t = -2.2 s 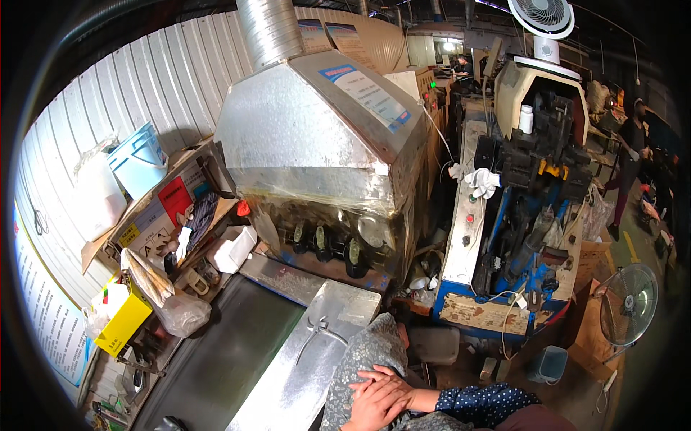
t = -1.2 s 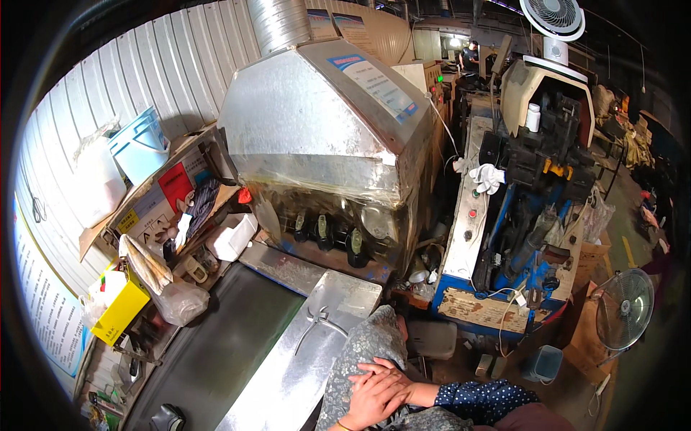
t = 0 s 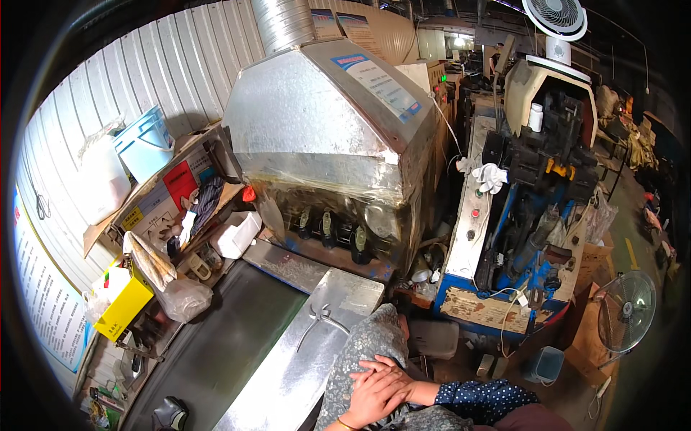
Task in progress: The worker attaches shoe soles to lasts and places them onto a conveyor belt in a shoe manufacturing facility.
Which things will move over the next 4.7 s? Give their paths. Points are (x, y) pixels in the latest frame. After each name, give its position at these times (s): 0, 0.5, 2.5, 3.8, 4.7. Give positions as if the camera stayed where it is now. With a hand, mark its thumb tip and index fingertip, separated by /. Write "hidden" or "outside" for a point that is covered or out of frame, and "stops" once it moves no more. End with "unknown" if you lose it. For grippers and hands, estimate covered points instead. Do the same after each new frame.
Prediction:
black shoe on last with white insole: (171, 414) (171, 414) (171, 414) (175, 395) (345, 428)
left hand: (405, 393)/(403, 384) (403, 393)/(404, 382) (344, 394)/(337, 379) (197, 410)/(191, 417) (333, 375)/(360, 357)
right hand: (369, 400)/(352, 380) (367, 396)/(352, 377) (378, 384)/(370, 379) (359, 388)/(352, 385) (397, 386)/(395, 365)

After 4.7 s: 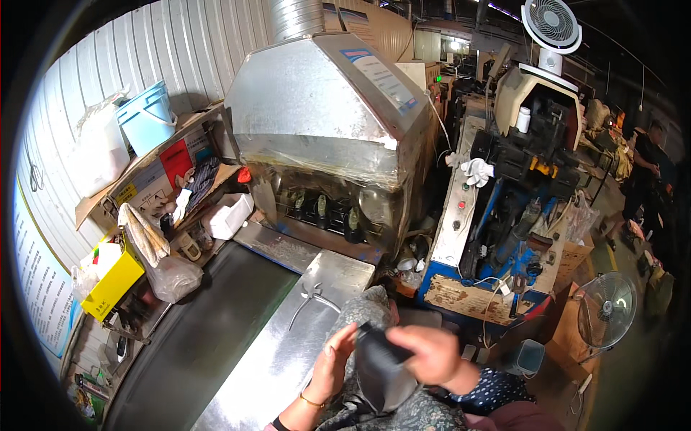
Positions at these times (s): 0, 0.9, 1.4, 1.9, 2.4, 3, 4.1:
black shoe on last with white insole: (381, 364) (371, 338) (377, 334) (365, 343) (344, 339) (322, 350) (395, 341)
left hand: (336, 345)/(361, 329) (377, 332)/(368, 317) (379, 330)/(368, 315) (332, 341)/(334, 342) (354, 362)/(337, 348) (352, 321)/(357, 317) (422, 389)/(438, 356)
right hand: (400, 355)/(399, 332) (406, 336)/(395, 352) (405, 352)/(399, 353) (368, 357)/(372, 336) (372, 361)/(380, 333) (371, 304)/(353, 309) (448, 329)/(419, 328)

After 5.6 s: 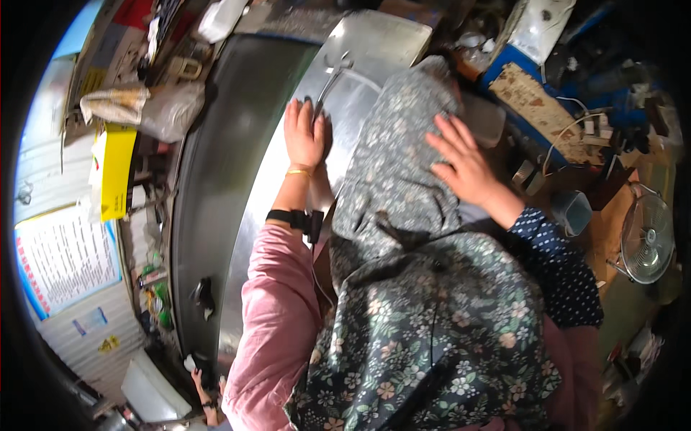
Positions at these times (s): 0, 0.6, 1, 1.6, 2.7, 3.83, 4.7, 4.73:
black shoe on last with white insole: (204, 296) (205, 298) (210, 298) (209, 300) (220, 284) stops
left hand: (319, 120)/(307, 104) (225, 269)/(211, 274) (223, 280)/(207, 276) (229, 280)/(216, 272) (515, 322)/(511, 312) (531, 285)/(503, 275) (529, 303)/(546, 297) (527, 302)/(545, 297)
right hand: (436, 165)/(428, 135) (471, 154)/(464, 126) (486, 156)/(480, 126) (495, 156)/(492, 123) (545, 340)/(536, 324) (535, 305)/(532, 295) (557, 303)/(556, 287) (557, 302)/(556, 287)

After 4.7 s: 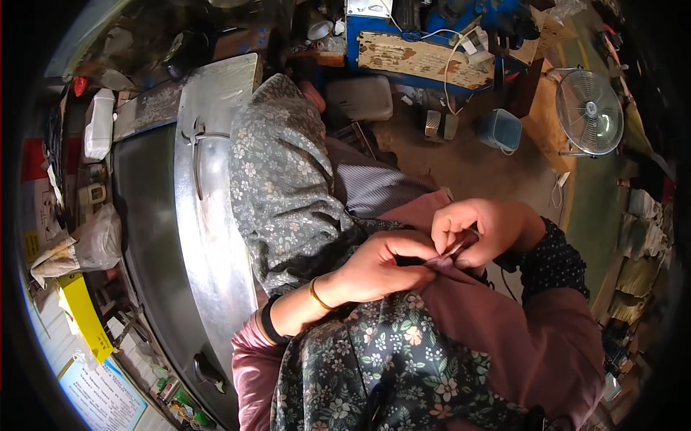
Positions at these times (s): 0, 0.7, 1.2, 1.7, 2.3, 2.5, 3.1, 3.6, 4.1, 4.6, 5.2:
left hand: (425, 279)/(444, 265) (420, 276)/(448, 252) (398, 228)/(416, 228) (326, 173)/(342, 166) (257, 145)/(266, 125) (283, 146)/(295, 124) (346, 186)/(338, 157) (411, 297)/(406, 287) (431, 282)/(444, 266) (431, 277)/(442, 261) (425, 276)/(441, 258)
right hand: (459, 265)/(447, 252) (421, 209)/(422, 200) (437, 114)/(428, 111) (427, 99)/(418, 89) (452, 63)/(435, 36) (370, 89)/(358, 58) (393, 191)/(366, 185) (456, 270)/(437, 263) (462, 265)/(447, 255) (451, 259)/(444, 247) (458, 258)/(445, 248)

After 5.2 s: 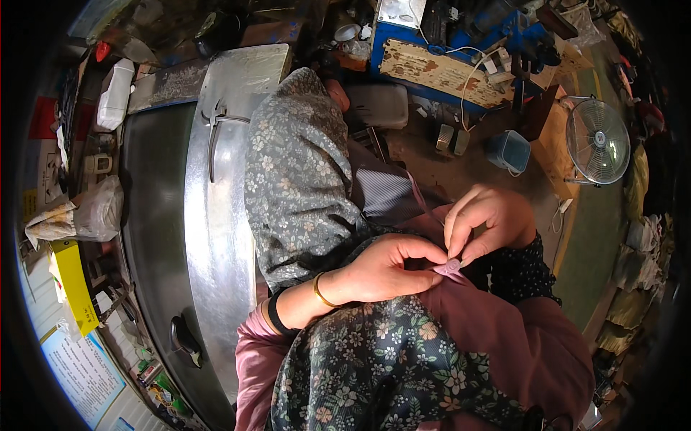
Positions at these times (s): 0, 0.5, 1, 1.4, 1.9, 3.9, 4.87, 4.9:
left hand: (434, 282)/(451, 266) (431, 284)/(451, 266) (427, 285)/(452, 261) (425, 285)/(450, 259) (428, 278)/(453, 253) (420, 225)/(421, 218) (399, 199)/(402, 191) (396, 197)/(399, 188)
right hand: (467, 267)/(457, 256) (468, 247)/(463, 239) (472, 226)/(463, 216) (467, 177)/(457, 170) (470, 151)/(461, 143) (457, 160)/(460, 154) (432, 173)/(433, 166) (429, 182)/(427, 176)

